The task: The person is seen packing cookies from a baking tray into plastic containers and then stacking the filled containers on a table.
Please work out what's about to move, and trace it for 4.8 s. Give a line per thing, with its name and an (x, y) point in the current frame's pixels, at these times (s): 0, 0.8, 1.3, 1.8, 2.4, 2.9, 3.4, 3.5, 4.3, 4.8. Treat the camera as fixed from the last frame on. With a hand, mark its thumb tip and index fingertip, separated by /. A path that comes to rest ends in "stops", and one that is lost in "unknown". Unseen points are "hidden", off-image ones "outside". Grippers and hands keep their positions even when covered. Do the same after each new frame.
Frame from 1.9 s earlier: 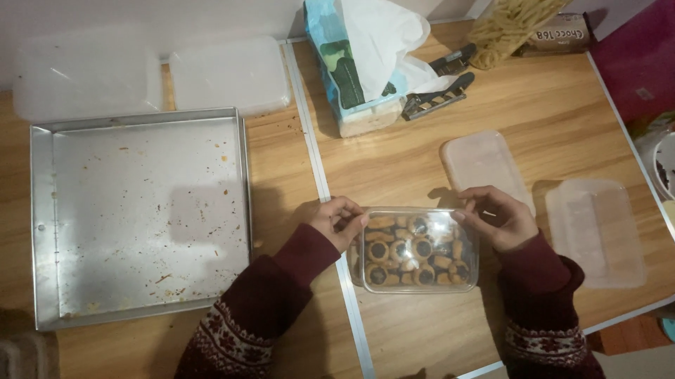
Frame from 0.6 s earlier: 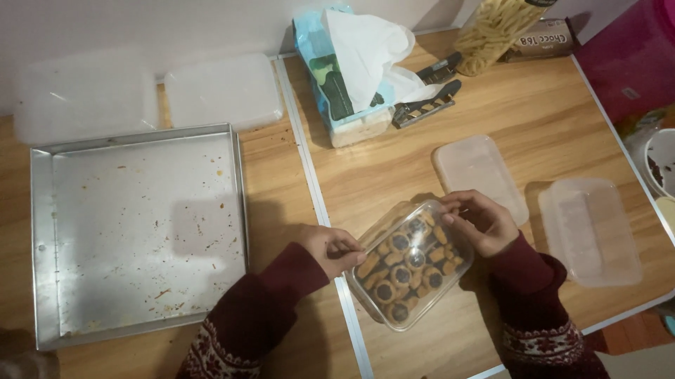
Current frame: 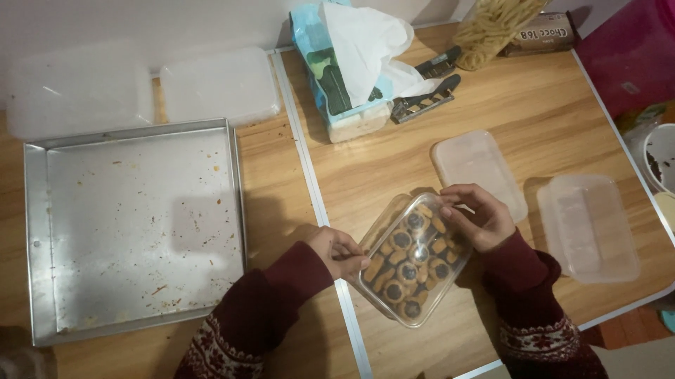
clear container of round chocolate-centred cookies: (415, 260) (424, 276) (423, 274) (424, 282) (423, 286) stops
left hand: (369, 266)/(363, 260) (389, 286)/(382, 277) (386, 282)/(382, 277) (390, 289)/(385, 276) (391, 285)/(385, 276) (391, 285)/(384, 277) (391, 261)/(385, 255) (392, 261)/(386, 256) (395, 262)/(387, 256) (401, 243)/(398, 224)
right hand: (441, 210)/(441, 190) (435, 214)/(435, 194) (432, 214)/(432, 193) (428, 221)/(428, 198) (425, 226)/(423, 204) (423, 224)/(421, 204) (423, 223)/(419, 206) stops

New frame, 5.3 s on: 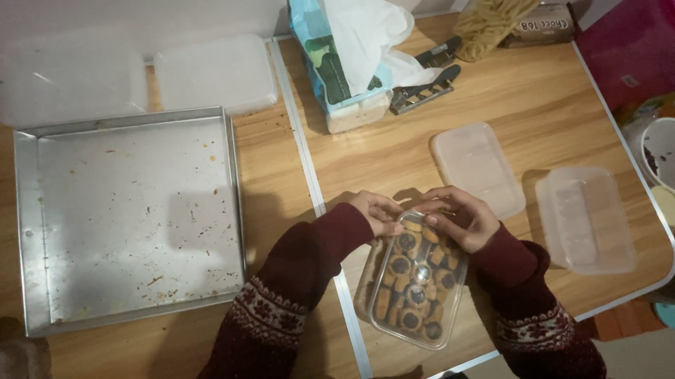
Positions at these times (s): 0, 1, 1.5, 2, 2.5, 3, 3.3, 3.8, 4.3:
clear container of round chocolate-centred cookies: (419, 280) (415, 279) (423, 287) (426, 290) (446, 295) (444, 296) (446, 299) (389, 284) (213, 215)
left hand: (403, 230)/(401, 212) (396, 212)/(393, 213) (393, 232)/(386, 231) (389, 239)/(388, 236) (401, 266)/(393, 262) (382, 289)/(381, 269) (394, 275)/(387, 267) (335, 234)/(312, 209) (194, 289)/(191, 232)
right hand: (425, 216)/(419, 193) (438, 215)/(433, 211) (427, 220)/(424, 221) (426, 222)/(424, 224) (428, 222)/(427, 233) (423, 218)/(420, 227) (423, 225)/(417, 242) (404, 244)/(397, 248) (205, 193)/(233, 190)

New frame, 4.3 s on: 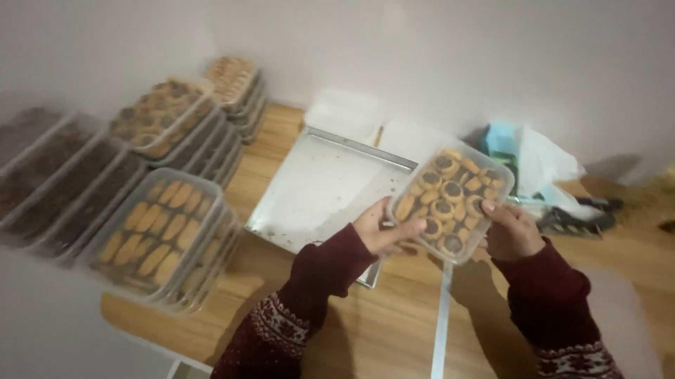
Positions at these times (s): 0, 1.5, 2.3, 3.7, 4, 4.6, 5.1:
clear container of round chocolate-centred cookies: (450, 200) (386, 184) (390, 173) (255, 54) (270, 80) (263, 64) (247, 60)
left hand: (426, 227)/(414, 207) (340, 196)/(354, 180) (392, 224)/(381, 191) (231, 39)/(237, 53) (244, 83)/(237, 83) (92, 236)/(105, 207) (165, 313)/(134, 305)
right hand: (463, 185)/(465, 194) (414, 184)/(407, 176) (403, 208)/(405, 176) (363, 112)/(343, 118) (288, 78)/(291, 84) (273, 64)/(271, 65) (254, 57)/(264, 51)

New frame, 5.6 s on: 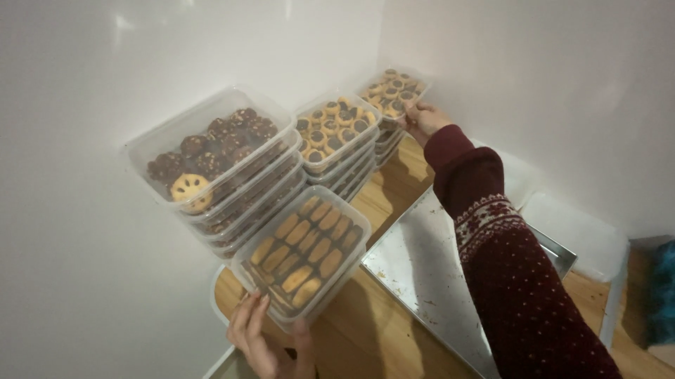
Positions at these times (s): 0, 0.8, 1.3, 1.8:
clear container of round chocolate-centred cookies: (391, 93) (379, 86) stops
square metal baking tray: (443, 279) (443, 279) (443, 279) (468, 266)
left hand: (296, 315)/(265, 298) (286, 325)/(233, 301) (332, 355)/(338, 363) (444, 278)/(437, 252)
right hand: (406, 109)/(403, 104) (431, 111)/(432, 106) (579, 276)/(596, 285) (531, 301)/(530, 299)

